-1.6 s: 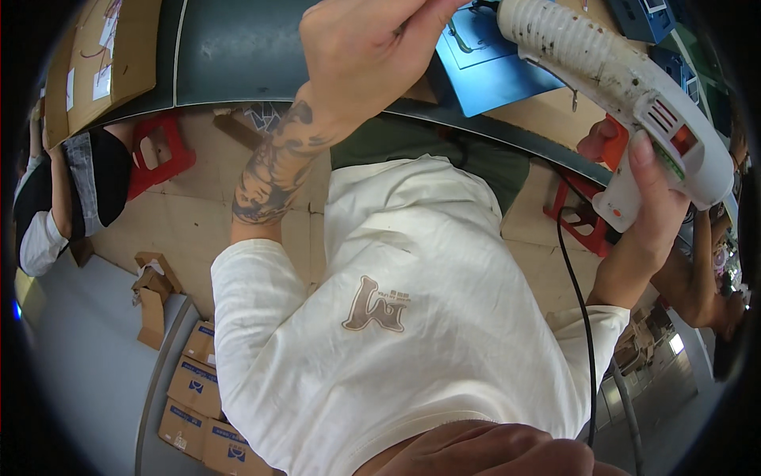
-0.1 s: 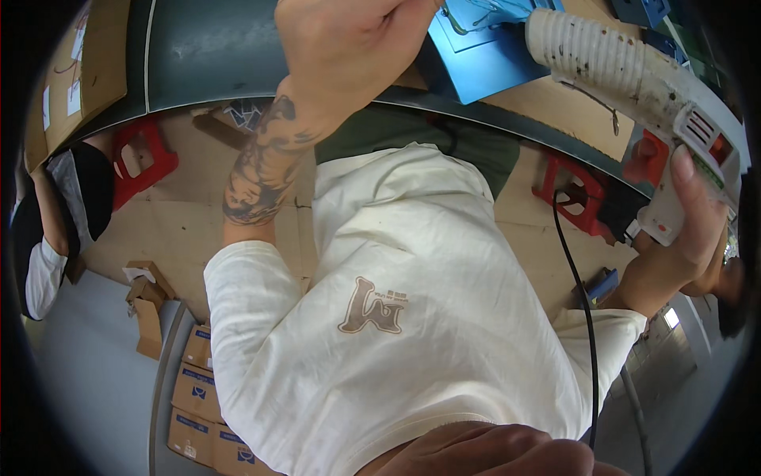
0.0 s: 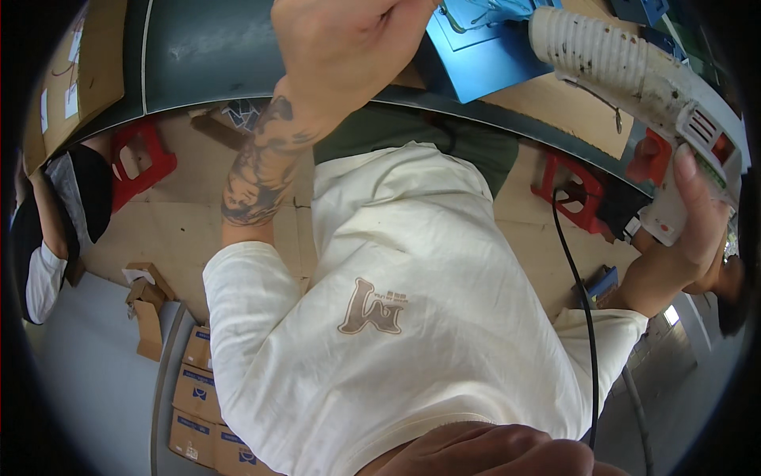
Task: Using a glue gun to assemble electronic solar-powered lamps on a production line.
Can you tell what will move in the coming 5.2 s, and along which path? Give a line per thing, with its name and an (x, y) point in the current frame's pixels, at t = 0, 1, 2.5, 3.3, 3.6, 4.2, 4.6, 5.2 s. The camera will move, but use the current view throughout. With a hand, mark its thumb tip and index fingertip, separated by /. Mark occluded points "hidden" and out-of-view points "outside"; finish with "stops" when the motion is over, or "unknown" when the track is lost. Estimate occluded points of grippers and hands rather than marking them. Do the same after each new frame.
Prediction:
white hot glue gun: (656, 101) (704, 122) (642, 134) (632, 123) (632, 124) (649, 88) (640, 52) (641, 53)
blue lamp housing: (487, 48) (487, 48) outside (503, 54) (539, 11) outside outside outside
small solar panel: hidden outside outside (513, 56) outside hidden hidden hidden
left hand: outside outside (363, 78)/(453, 18) (433, 96)/(539, 76) (483, 56)/outside outside outside unknown
right hand: (675, 152)/(665, 113) (702, 171)/(689, 109) (641, 168)/(632, 152) (632, 149)/(626, 131) (630, 152)/(622, 135) (664, 145)/(627, 102) (637, 76)/(607, 54) (633, 66)/(614, 58)

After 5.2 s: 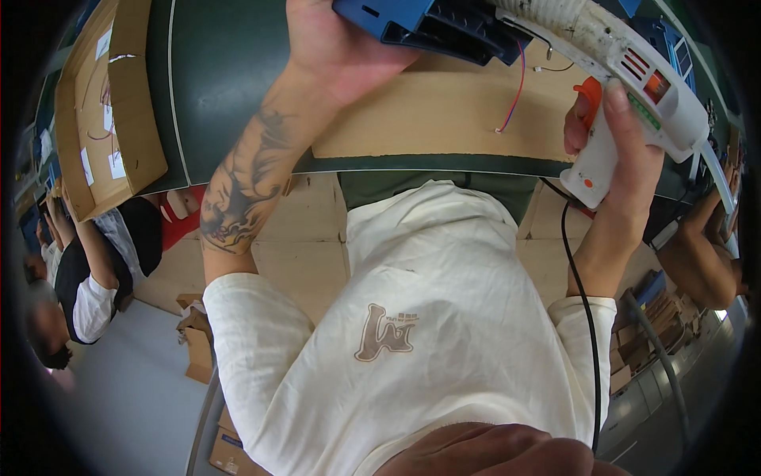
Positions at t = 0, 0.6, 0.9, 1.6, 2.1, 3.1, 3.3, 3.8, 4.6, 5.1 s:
white hot glue gun: (618, 65) (616, 80) (599, 102) (622, 121) (623, 128) (631, 107) (634, 102) (638, 109) (639, 111) (640, 104)
blue lamp housing: (434, 21) (433, 27) (451, 26) hidden hidden hidden hidden hidden hidden hidden
blue lamp housing: hidden hidden hidden hidden hidden (354, 44) (357, 62) (373, 29) (342, 37) (342, 37)
small solar panel: hidden hidden hidden hidden hidden (388, 1) (387, 45) (384, 28) (314, 42) (300, 55)
right hand: (609, 86)/(593, 78) (600, 99)/(584, 68) (572, 110)/(578, 71) (632, 147)/(607, 132) (630, 156)/(613, 150) (636, 137)/(621, 118) (639, 133)/(625, 114) (643, 138)/(631, 119) stops

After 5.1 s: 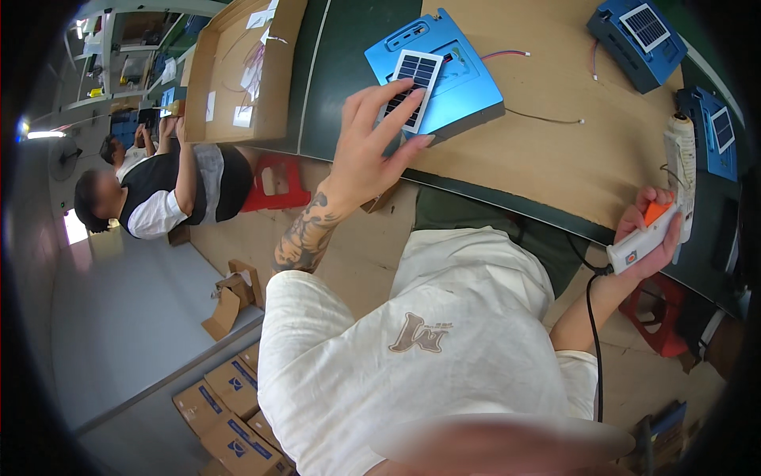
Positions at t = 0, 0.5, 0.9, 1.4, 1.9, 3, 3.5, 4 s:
white hot glue gun: (679, 181) (679, 180) (682, 180) (698, 196) (568, 123) (550, 90) (547, 83) (575, 82)
small solar panel: (411, 89) (419, 87) (417, 67) hidden hidden hidden hidden hidden
left hand: (421, 140)/(423, 97) (418, 133)/(420, 101) (393, 112)/(403, 84) (399, 57)/(407, 36) (405, 59)/(400, 28) (404, 65)/(398, 35) (403, 66)/(401, 37) (397, 60)/(393, 33)
right hand: (676, 221)/(669, 196) (676, 220)/(669, 194) (679, 221)/(672, 194) (691, 253)/(677, 220) (577, 171)/(564, 144) (539, 118)/(555, 102) (535, 118)/(554, 104) (566, 123)/(585, 101)

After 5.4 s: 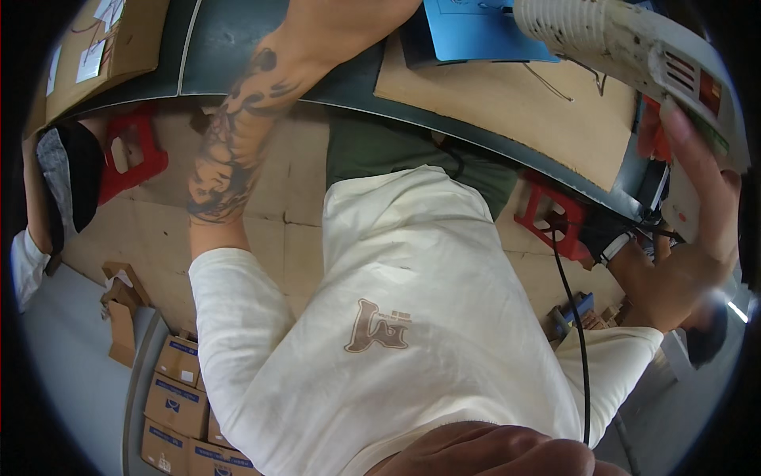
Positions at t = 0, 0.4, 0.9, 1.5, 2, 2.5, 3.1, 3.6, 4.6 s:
white hot glue gun: (654, 59) (662, 59) (669, 151) (612, 144) (599, 144) (606, 142) (615, 142) (613, 134) (642, 128)
blue lamp housing: (482, 27) (482, 27) (482, 27) (482, 27) outside outside (529, 33) (527, 40) (537, 14)
small solar panel: hidden hidden outside outside outside (485, 1) (529, 26) (528, 38) hidden
left hand: outside outside outside (407, 31)/(470, 1) (420, 71)/(478, 5) (452, 124)/(524, 45) (478, 80)/(568, 34) (482, 84)/(556, 30) outside
right hand: (658, 122)/(661, 97) (688, 139)/(673, 88) (675, 190)/(650, 163) (619, 173)/(599, 154) (610, 176)/(591, 165) (611, 174)/(597, 159) (613, 176)/(608, 161) (611, 169)/(603, 153) (640, 148)/(617, 126)

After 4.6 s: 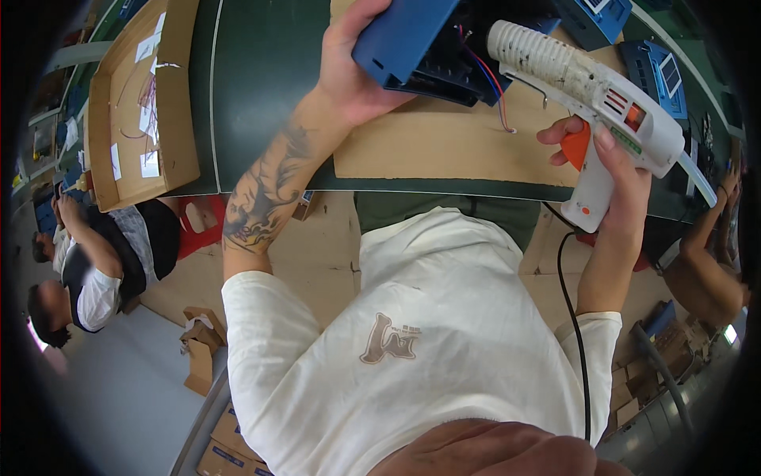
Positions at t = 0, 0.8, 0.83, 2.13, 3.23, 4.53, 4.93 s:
white hot glue gun: (601, 105) (595, 99) (594, 97) (611, 125) (620, 156) (635, 124) (639, 132)
blue lamp housing: (434, 48) (434, 68) (433, 69) (445, 47) outside hidden hidden
blue lamp housing: hidden hidden hidden hidden outside (428, 93) (421, 94)
small solar panel: hidden hidden hidden hidden outside (424, 110) (417, 106)
right hand: (600, 132)/(574, 116) (587, 127)/(574, 111) (587, 127)/(574, 112) (619, 163)/(592, 132) (622, 190)/(609, 178) (636, 163)/(629, 141) (639, 168)/(631, 147)

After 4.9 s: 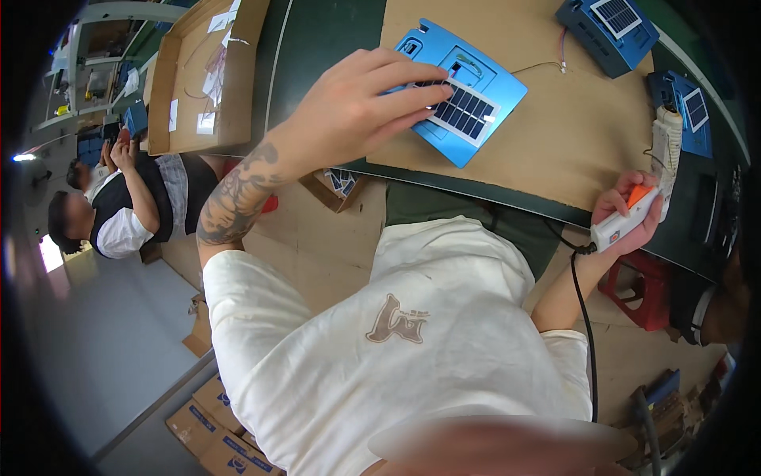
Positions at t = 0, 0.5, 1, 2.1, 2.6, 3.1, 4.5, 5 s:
white hot glue gun: (664, 167) (664, 165) (665, 163) (665, 163) (677, 172) (600, 163) (574, 124) (609, 140)
small solar panel: (454, 109) (444, 104) (442, 92) (393, 92) (469, 49) (459, 51) hidden hidden
left hand: (415, 110)/(447, 92) (455, 182)/(479, 125) (447, 154)/(484, 123) (375, 126)/(374, 95) (416, 83)/(424, 49) (415, 73)/(414, 58) (421, 73)/(411, 50) (416, 78)/(399, 55)
right hand: (660, 204)/(654, 181) (660, 206)/(654, 182) (660, 206)/(654, 181) (660, 206)/(654, 181) (670, 223)/(655, 194) (608, 223)/(581, 175) (573, 162)/(584, 125) (627, 188)/(615, 153)

